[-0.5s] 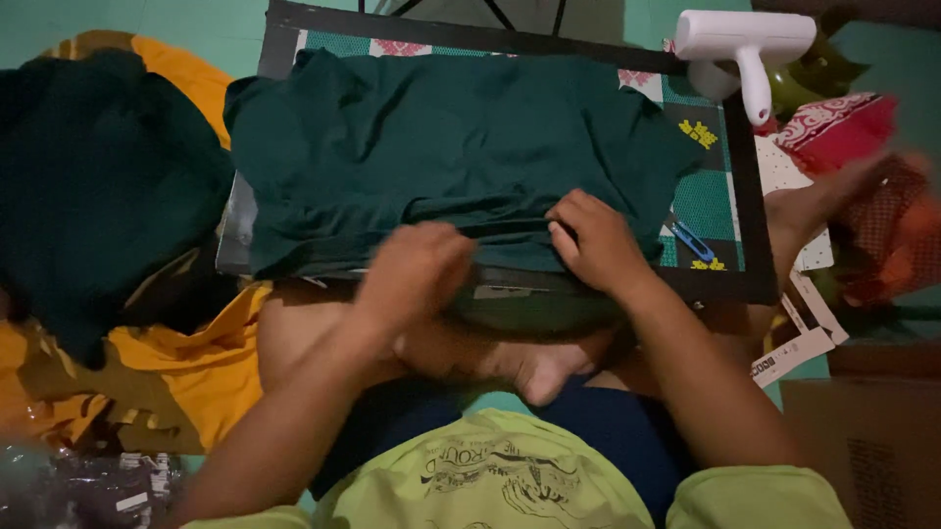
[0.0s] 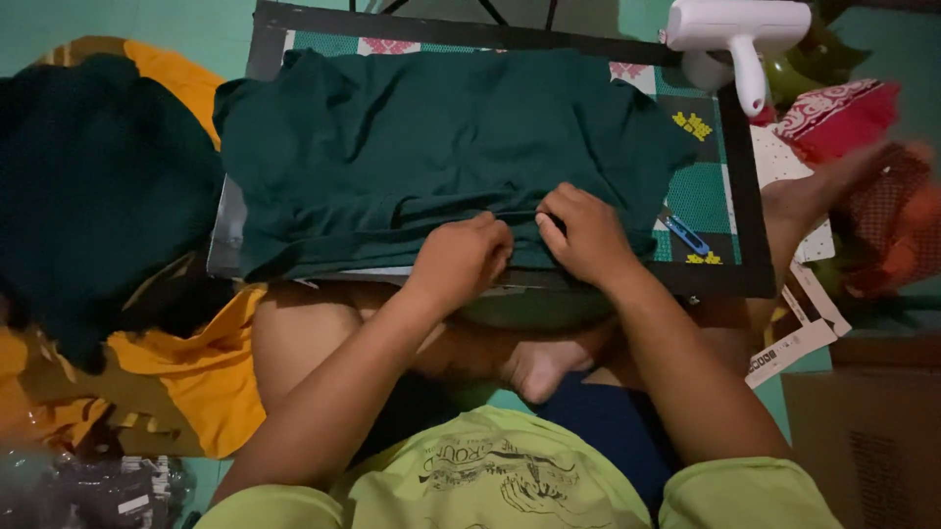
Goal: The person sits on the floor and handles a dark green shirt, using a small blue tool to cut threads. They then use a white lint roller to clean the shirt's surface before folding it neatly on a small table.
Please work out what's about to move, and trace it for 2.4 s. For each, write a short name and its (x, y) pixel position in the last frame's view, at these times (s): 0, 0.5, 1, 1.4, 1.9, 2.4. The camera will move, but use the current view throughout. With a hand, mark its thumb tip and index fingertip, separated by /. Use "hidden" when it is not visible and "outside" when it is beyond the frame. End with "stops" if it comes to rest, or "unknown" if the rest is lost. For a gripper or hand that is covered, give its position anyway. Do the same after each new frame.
left hand: (507, 250)/(501, 248) (376, 251)/(371, 227) (263, 269)/(267, 245) (238, 275)/(225, 249) (193, 264)/(184, 236) (186, 260)/(184, 233)
right hand: (539, 217)/(543, 219) (550, 230)/(548, 225) (585, 260)/(577, 244) (650, 265)/(643, 229) (694, 267)/(681, 222) (695, 265)/(691, 223)

